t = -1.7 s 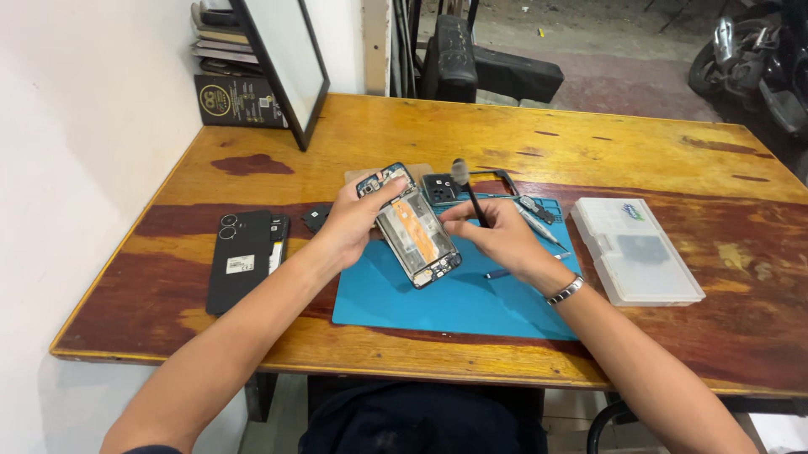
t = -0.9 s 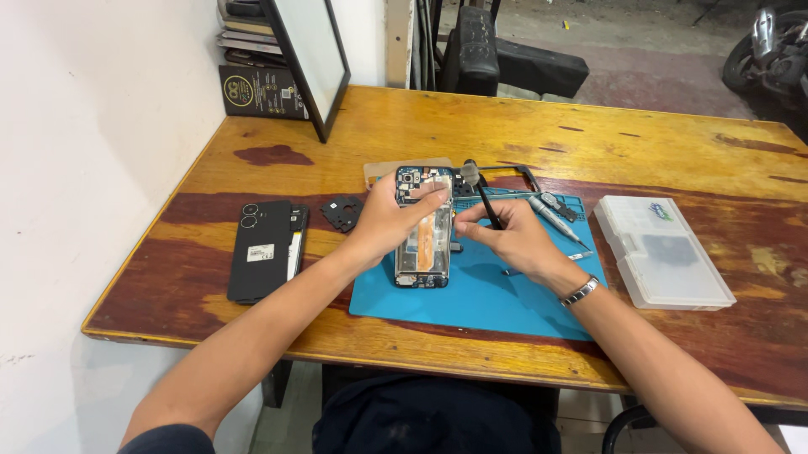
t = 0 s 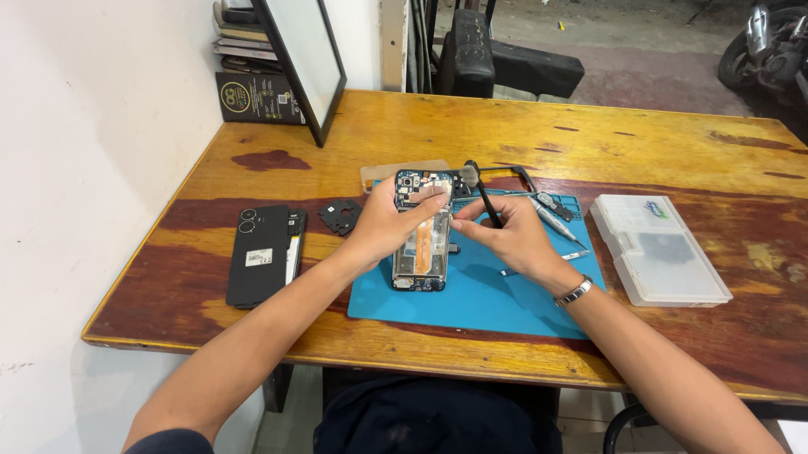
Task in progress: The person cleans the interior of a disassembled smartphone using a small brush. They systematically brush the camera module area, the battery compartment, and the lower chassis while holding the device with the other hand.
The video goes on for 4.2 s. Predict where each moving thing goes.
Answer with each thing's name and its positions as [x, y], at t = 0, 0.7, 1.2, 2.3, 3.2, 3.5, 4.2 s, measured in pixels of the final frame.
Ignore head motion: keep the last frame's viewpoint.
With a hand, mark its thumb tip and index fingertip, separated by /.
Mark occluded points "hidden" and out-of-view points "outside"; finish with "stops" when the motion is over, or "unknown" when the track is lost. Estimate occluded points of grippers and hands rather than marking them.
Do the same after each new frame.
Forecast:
left hand: [441, 198]/[440, 186] [448, 210]/[440, 188] [448, 207]/[440, 185] [447, 214]/[444, 182] [452, 220]/[447, 185] stops
right hand: [458, 226]/[457, 222] [456, 227]/[455, 226] [455, 232]/[454, 226] [461, 223]/[456, 220] [465, 223]/[462, 225] [464, 224]/[464, 226] [470, 208]/[464, 207]

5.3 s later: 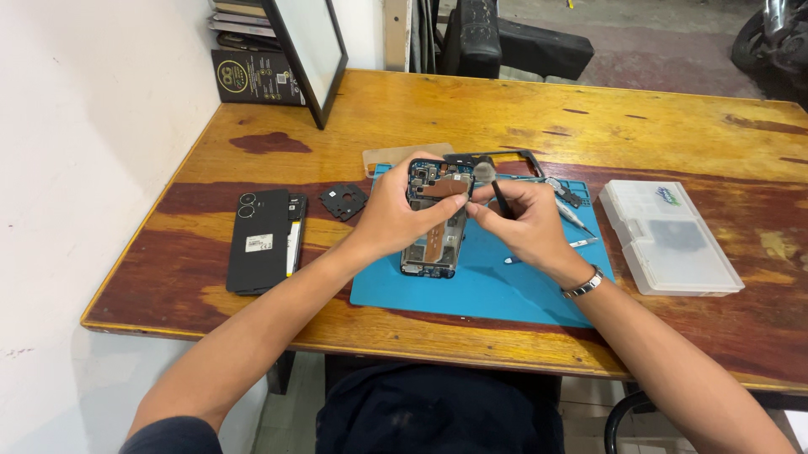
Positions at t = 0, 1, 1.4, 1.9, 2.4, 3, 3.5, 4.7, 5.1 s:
small black-handled brush: [501, 202] [505, 202] [506, 202] [505, 202] [508, 204] [509, 207] [508, 207] [522, 205] [524, 203]
right hand: [473, 207]/[471, 204] [478, 197]/[472, 206] [479, 197]/[476, 210] [479, 198]/[475, 209] [479, 200]/[476, 211] [478, 203]/[476, 213] [478, 203]/[475, 212] [482, 201]/[479, 208] [486, 193]/[484, 203]

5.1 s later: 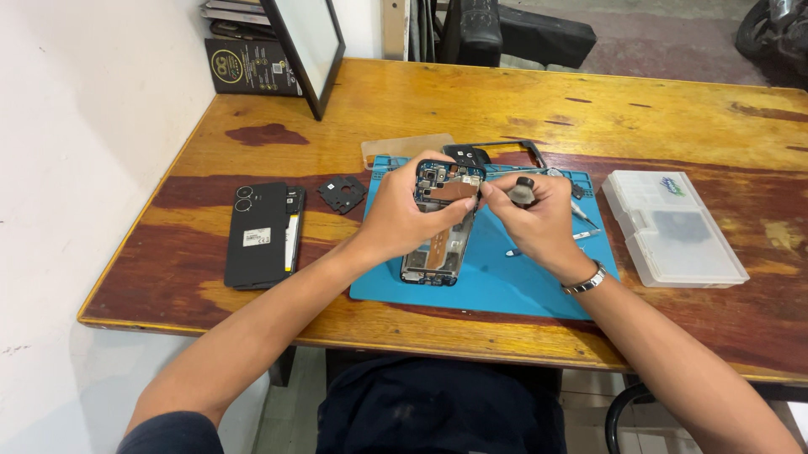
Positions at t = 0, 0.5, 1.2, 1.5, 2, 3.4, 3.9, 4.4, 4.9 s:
small black-handled brush: [525, 198] [521, 195] [514, 198] [518, 196] [527, 190] [546, 179] [514, 184] [525, 174] [516, 169]
left hand: [471, 205]/[462, 173] [469, 205]/[459, 174] [466, 207]/[461, 167] [466, 210]/[471, 161] [460, 229]/[486, 158] [455, 210]/[474, 160] [466, 226]/[483, 170] [460, 220]/[481, 171] [447, 215]/[476, 180]
right hand: [486, 188]/[484, 198] [487, 185]/[482, 195] [486, 190]/[487, 187] [486, 184]/[488, 197] [493, 181]/[487, 192] [492, 179]/[489, 183] [483, 185]/[480, 178] [493, 176]/[490, 170] [486, 184]/[484, 177]

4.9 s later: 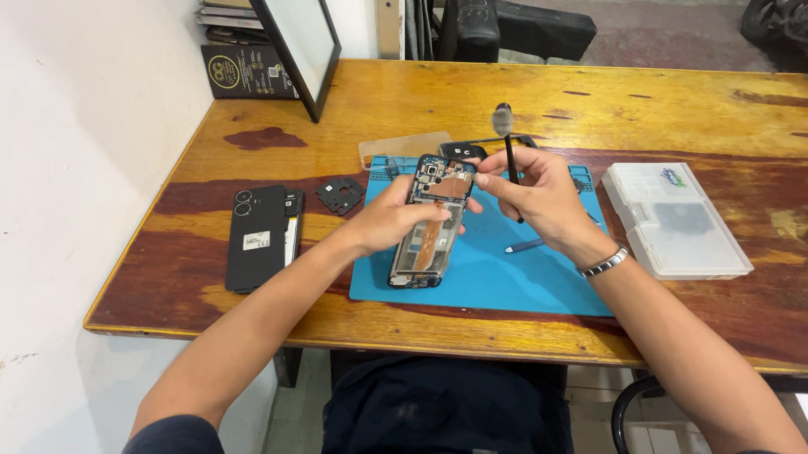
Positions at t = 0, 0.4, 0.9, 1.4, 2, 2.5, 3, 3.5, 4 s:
small black-handled brush: [511, 164] [510, 161] [498, 184] [491, 187] [499, 184] [504, 183] [522, 165] [507, 175] [500, 184]
left hand: [444, 212]/[471, 176] [442, 214]/[468, 191] [446, 208]/[466, 191] [451, 210]/[469, 190] [456, 213]/[473, 189] [457, 213]/[470, 197] [449, 207]/[467, 209] [443, 205]/[469, 190] [445, 203]/[465, 189]
right hand: [482, 179]/[480, 173] [481, 184]/[482, 177] [475, 186]/[476, 184] [473, 187]/[469, 184] [479, 186]/[480, 190] [482, 182]/[495, 195] [492, 166]/[491, 168] [477, 181]/[478, 172] [476, 182]/[473, 166]

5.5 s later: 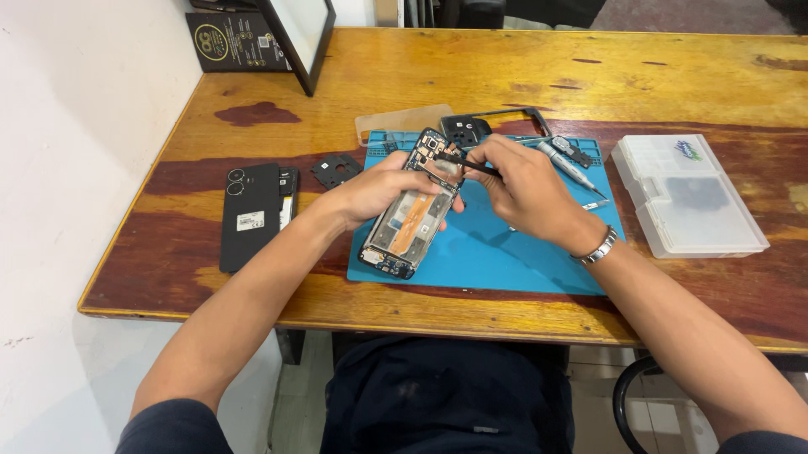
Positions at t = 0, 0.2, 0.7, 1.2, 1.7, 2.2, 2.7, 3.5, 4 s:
disassembled smartphone chassis: [414, 204] [413, 204] [413, 197] [424, 188] [429, 195] [428, 197] [409, 176] [386, 146] [385, 145]
small black-handled brush: [484, 169] [485, 166] [484, 168] [498, 152] [499, 142] [497, 147] [488, 141] [465, 179] [460, 183]
left hand: [435, 186]/[456, 176] [434, 185]/[459, 175] [432, 178]/[458, 170] [436, 176]/[456, 150] [454, 164]/[469, 151] [451, 154]/[461, 146] [418, 117]/[436, 120] [368, 84]/[395, 77] [367, 84]/[392, 76]
right hand: [470, 176]/[474, 165] [471, 175]/[473, 163] [480, 171]/[475, 153] [474, 161]/[471, 151] [474, 156]/[472, 163] [475, 162]/[471, 164] [474, 157]/[472, 154] [451, 196]/[446, 194] [443, 205]/[444, 193]

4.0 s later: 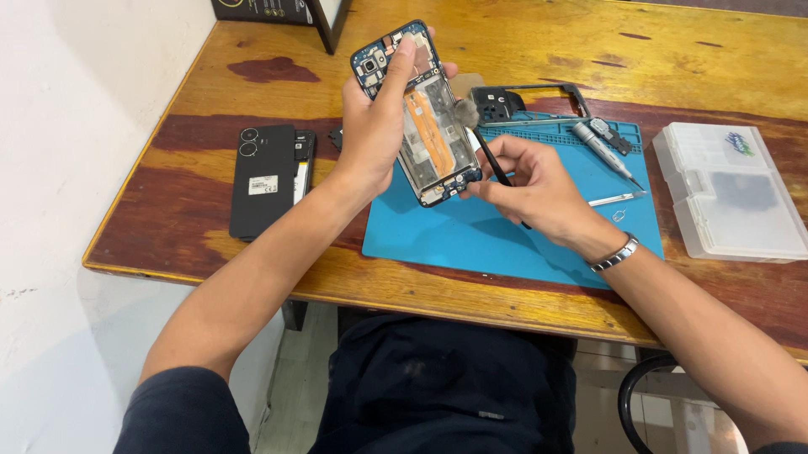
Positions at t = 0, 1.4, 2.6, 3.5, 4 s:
disassembled smartphone chassis: [418, 115] [416, 117] [427, 142] [438, 147] [435, 149]
small black-handled brush: [494, 163] [502, 176] [477, 233] [468, 243] [480, 239]
left hand: [406, 43]/[433, 36] [400, 42]/[428, 38] [443, 71]/[456, 92] [457, 91]/[470, 101] [457, 92]/[468, 102]
right hand: [474, 185]/[474, 172] [469, 191]/[472, 165] [451, 215]/[474, 204] [449, 226]/[460, 220] [457, 237]/[483, 225]

